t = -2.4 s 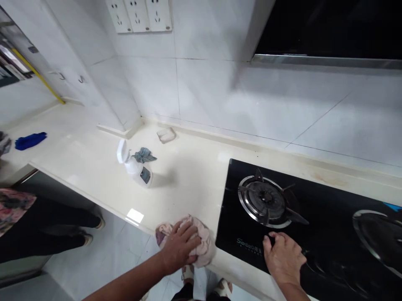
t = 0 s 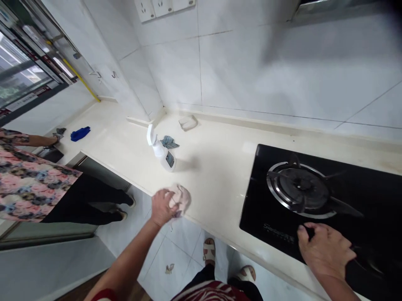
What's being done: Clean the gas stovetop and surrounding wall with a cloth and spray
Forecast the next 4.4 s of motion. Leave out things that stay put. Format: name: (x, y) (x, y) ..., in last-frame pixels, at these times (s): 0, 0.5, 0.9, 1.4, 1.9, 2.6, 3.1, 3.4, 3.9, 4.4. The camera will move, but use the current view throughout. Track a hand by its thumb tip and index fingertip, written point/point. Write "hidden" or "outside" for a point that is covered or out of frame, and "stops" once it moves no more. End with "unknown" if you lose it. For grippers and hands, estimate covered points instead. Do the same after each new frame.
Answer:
pink cloth: (178, 199) (200, 207) (202, 198) (206, 187) (205, 178) (213, 177) (213, 185) (212, 189) (207, 193) (212, 202)
left hand: (176, 204)/(174, 194) (194, 200)/(192, 193) unknown
right hand: (304, 227)/(306, 231) (303, 226)/(306, 226) (303, 225)/(304, 225) (303, 225)/(304, 225) (303, 224)/(304, 224) (302, 224)/(304, 224) (249, 223)/(244, 217) (213, 229)/(209, 227) (183, 215)/(180, 213) (217, 239)/(213, 235)

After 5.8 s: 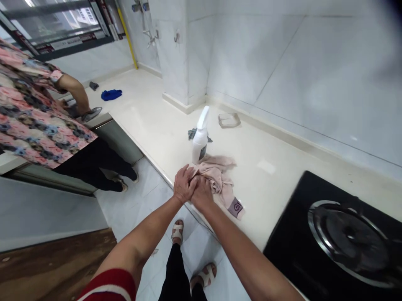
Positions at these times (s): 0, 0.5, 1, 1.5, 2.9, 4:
pink cloth: (216, 178) (221, 191) (233, 219) (231, 216) (325, 258) (260, 205)
left hand: (196, 178)/(194, 169) (228, 219)/(238, 211) (221, 188)/(222, 183) (223, 210)/(227, 196) (291, 258)/(306, 253) (223, 175)/(220, 169)
right hand: (191, 188)/(190, 181) (218, 234)/(215, 227) (244, 264)/(242, 261) (243, 252)/(242, 249) (337, 275)/(344, 262) (284, 231)/(302, 227)

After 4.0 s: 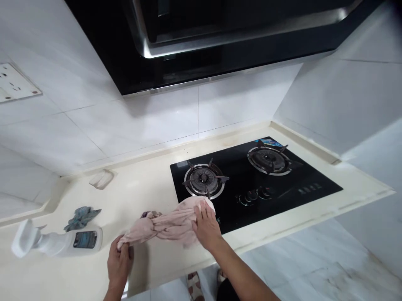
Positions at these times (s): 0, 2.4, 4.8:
pink cloth: (170, 225) (155, 242) (171, 157)
left hand: (127, 242)/(125, 236) (144, 232)/(151, 222) (148, 215)/(144, 208)
right hand: (192, 221)/(195, 206) (158, 228)/(146, 236) (168, 136)/(167, 138)

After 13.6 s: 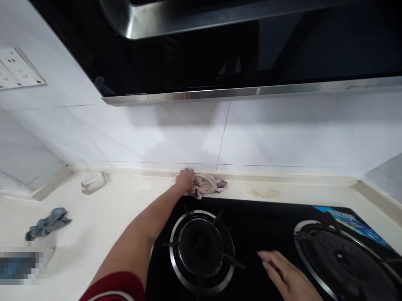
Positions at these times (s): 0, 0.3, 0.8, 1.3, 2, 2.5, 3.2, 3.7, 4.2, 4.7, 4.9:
pink cloth: (204, 184) (189, 181) (208, 183) (152, 180) (173, 178) (132, 181) (180, 184) (224, 188) (220, 190) stops
left hand: (192, 183)/(193, 176) (175, 177)/(177, 171) (207, 182)/(212, 179) (137, 170)/(140, 168) (183, 183)/(191, 175) (124, 177)/(122, 173) (178, 186)/(177, 180) (213, 188)/(216, 182) (170, 280)/(171, 264) (182, 284)/(169, 252) (182, 285)/(170, 253)
right hand: (264, 263)/(255, 252) (247, 252)/(240, 233) (238, 240)/(233, 223) (237, 240)/(233, 224) (240, 244)/(234, 225) (238, 242)/(232, 225) (237, 239)/(233, 223) (238, 235)/(232, 220) (238, 235)/(234, 220) (238, 236)/(232, 222) (233, 213)/(228, 207)

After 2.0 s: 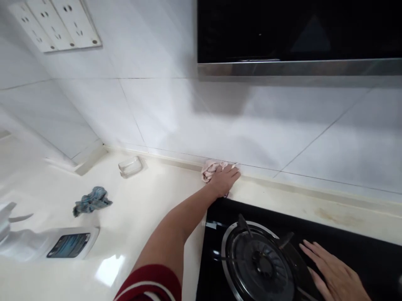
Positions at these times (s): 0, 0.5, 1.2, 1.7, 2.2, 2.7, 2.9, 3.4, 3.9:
pink cloth: (215, 173) (168, 169) (224, 182) (290, 199) (285, 201) (285, 201) (285, 201) (278, 196) outside
left hand: (231, 182)/(242, 175) (162, 163)/(159, 159) (224, 184)/(221, 177) (281, 198)/(283, 191) outside/(232, 280) outside/(223, 262) outside/(227, 264) outside/(235, 270) outside/(279, 272)
right hand: (312, 273)/(303, 248) (310, 271)/(301, 247) (307, 266)/(300, 244) (310, 262)/(299, 241) (311, 262)/(300, 241) (311, 264)/(299, 243) (305, 234)/(294, 223) (289, 195)/(285, 185) outside

